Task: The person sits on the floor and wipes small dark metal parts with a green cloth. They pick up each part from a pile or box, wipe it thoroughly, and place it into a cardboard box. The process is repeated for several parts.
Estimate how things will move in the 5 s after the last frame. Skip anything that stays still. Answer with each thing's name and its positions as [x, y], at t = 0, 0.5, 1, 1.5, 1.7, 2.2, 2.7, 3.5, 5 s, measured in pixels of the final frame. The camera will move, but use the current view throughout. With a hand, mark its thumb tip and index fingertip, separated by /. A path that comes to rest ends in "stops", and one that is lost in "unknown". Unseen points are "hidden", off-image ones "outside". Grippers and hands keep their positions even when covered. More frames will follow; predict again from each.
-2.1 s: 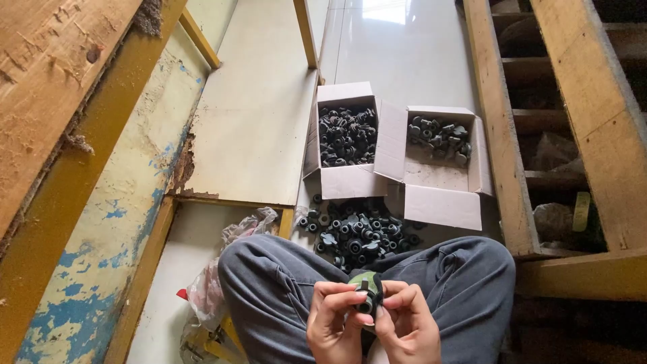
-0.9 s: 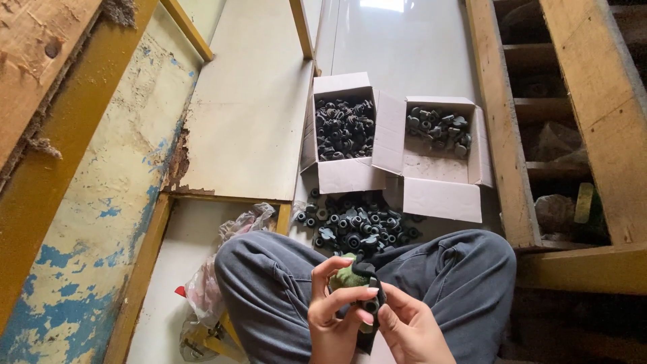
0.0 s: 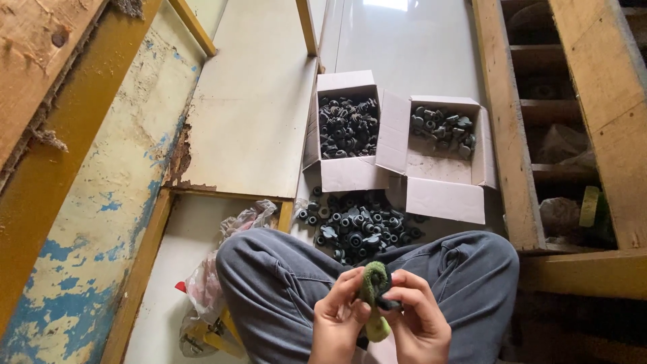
green and black cloth: [376, 293] [373, 290] [372, 298] [371, 297] [372, 300] [360, 296] [370, 296] [365, 302] [367, 286]
dark metal wing screw: [372, 291] [372, 299] [369, 295] [368, 295] [368, 300] [365, 302] [373, 299] [360, 302] [367, 286]
left hand: [367, 304]/[369, 276] [359, 297]/[352, 295] [370, 303]/[358, 303] [370, 305]/[363, 305] [370, 309]/[367, 311] [354, 303]/[348, 304] [366, 303]/[358, 306] [343, 298]/[344, 308] [365, 300]/[359, 293]
right hand: [382, 306]/[385, 300] [400, 289]/[393, 279] [386, 300]/[388, 291] [388, 300]/[385, 288] [384, 304]/[390, 300] [376, 301]/[388, 301] [385, 300]/[398, 304] [379, 308]/[384, 303] [371, 313]/[383, 311]

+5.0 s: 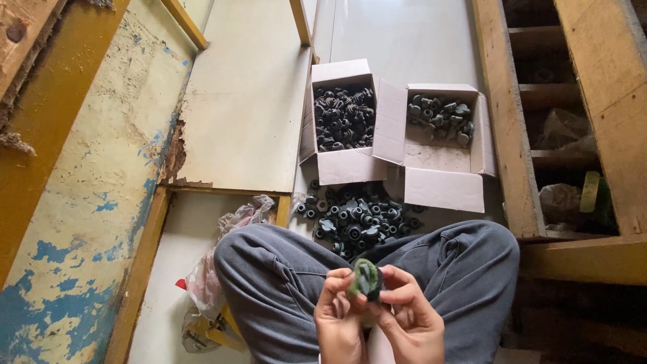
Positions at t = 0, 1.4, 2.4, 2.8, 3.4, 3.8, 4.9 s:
green and black cloth: [364, 280] [360, 300] [365, 283] [364, 299] [366, 284] [359, 271] [365, 258]
dark metal wing screw: [364, 280] [365, 280] [367, 288] [365, 294] [404, 283] [381, 277] [359, 258]
left hand: [363, 294]/[356, 287] [345, 291]/[342, 285] [378, 308]/[366, 311] [347, 300]/[351, 306] [382, 290]/[385, 261] [379, 284]/[375, 268] [353, 274]/[348, 262]
right hand: [368, 307]/[380, 305] [374, 300]/[386, 287] [382, 296]/[377, 272] [381, 288]/[376, 278] [384, 277]/[385, 271] [387, 276]/[385, 258] [379, 273]/[354, 251]

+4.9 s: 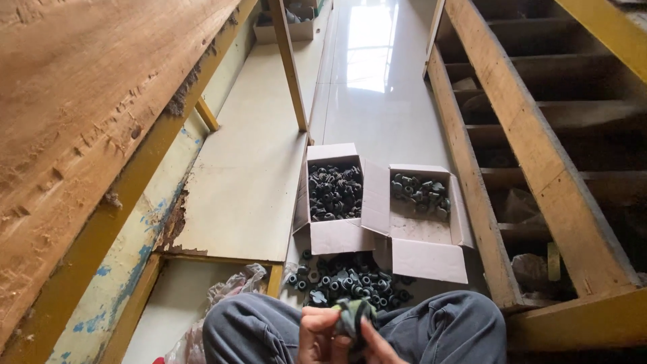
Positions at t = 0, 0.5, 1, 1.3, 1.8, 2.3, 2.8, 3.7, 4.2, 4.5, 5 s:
green and black cloth: [355, 318] [393, 322] [365, 303] [362, 325] [371, 294] [369, 313] [359, 330] hidden hidden hidden [387, 313]
dark metal wing screw: [349, 318] [352, 316] [365, 310] [362, 316] [375, 313] [349, 301] [349, 284] hidden hidden hidden hidden
dark metal wing screw: hidden hidden hidden hidden hidden hidden hidden hidden [414, 187] [423, 177] [351, 255]
left hand: [343, 332]/[339, 321] [339, 320]/[350, 308] [352, 323]/[351, 301] [349, 318]/[354, 309] [370, 316]/[364, 312] [336, 303]/[338, 303] [343, 289]/[341, 289] [419, 201]/[417, 191] [419, 192]/[415, 180] [427, 186]/[418, 171] [357, 262]/[345, 252]
right hand: [369, 336]/[344, 314] [397, 331]/[403, 324] [379, 322]/[385, 306] [378, 319]/[386, 324] [382, 330]/[384, 327] [395, 306]/[396, 301] [357, 308]/[355, 292] unknown

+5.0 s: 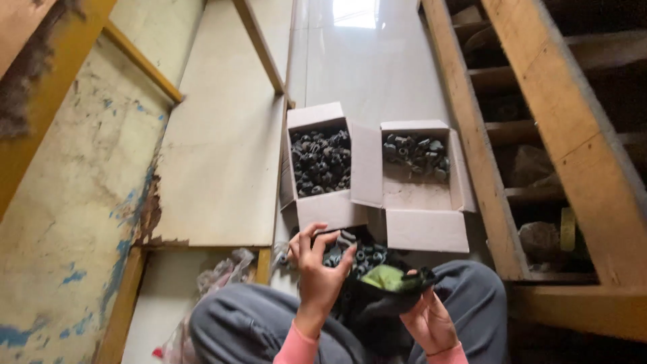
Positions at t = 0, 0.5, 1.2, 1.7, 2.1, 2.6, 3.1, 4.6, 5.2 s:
green and black cloth: [386, 291] [344, 308] [337, 328] [339, 339] [340, 363] [347, 361] [347, 352] [357, 343] [348, 358]
dark metal wing screw: [346, 241] [341, 309] [345, 313] [341, 325] [342, 344] [344, 337] [356, 344] [358, 333] [352, 346]
left hand: [352, 248]/[339, 237] [346, 319]/[339, 298] [342, 326]/[346, 313] [337, 336]/[343, 316] outside/[345, 332] [331, 361]/[349, 325] outside/[351, 343] [348, 347]/[351, 334] [352, 342]/[351, 326]
right hand: [429, 286]/[414, 271] [361, 313]/[356, 293] [357, 324]/[358, 322] [355, 336]/[366, 340] [347, 337]/[342, 329] [357, 343]/[343, 318] [360, 359]/[374, 357] [387, 336]/[376, 316] [367, 353]/[367, 341]

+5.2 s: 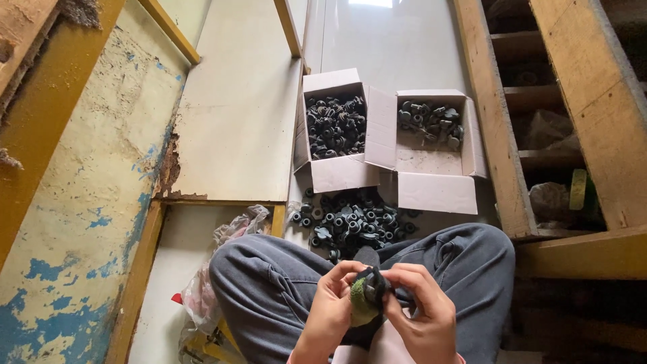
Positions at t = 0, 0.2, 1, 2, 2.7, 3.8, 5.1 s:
dark metal wing screw: [370, 287] [372, 294] [360, 295] [363, 295] [361, 291] [356, 293] [356, 289]
left hand: [369, 285]/[367, 274] [359, 284]/[361, 285] [361, 295]/[361, 282] [346, 293]/[353, 293] [338, 297]/[346, 297] [350, 295]/[338, 291] [348, 296]/[342, 299]
right hand: [385, 289]/[384, 278] [384, 294]/[385, 289] [392, 292]/[388, 283] [377, 303]/[373, 301] [381, 299]/[377, 299] [380, 296]/[377, 293] [393, 296]/[370, 286]

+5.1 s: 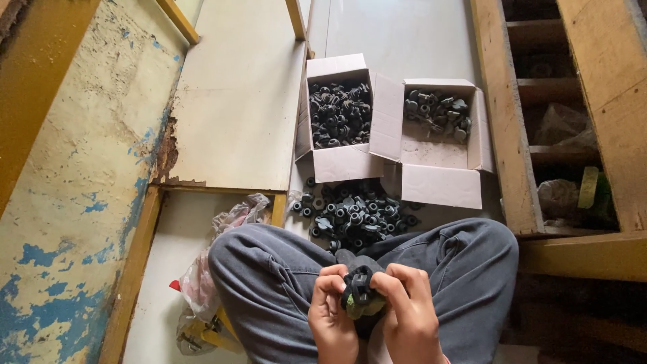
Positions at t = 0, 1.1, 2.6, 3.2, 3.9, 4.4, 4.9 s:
green and black cloth: [361, 294] [360, 296] [370, 300] [367, 304] [367, 290] [363, 291] [374, 287]
left hand: [352, 292]/[345, 294] [349, 293]/[346, 296] [360, 298]/[359, 302] [342, 296]/[354, 296] [363, 293]/[354, 275] [355, 290]/[348, 284] [357, 285]/[349, 275]
right hand: [398, 292]/[375, 283] [385, 286]/[376, 288] [399, 299]/[382, 302] [391, 300]/[377, 294] [385, 292]/[380, 289] [386, 289]/[376, 289] [413, 273]/[404, 269]

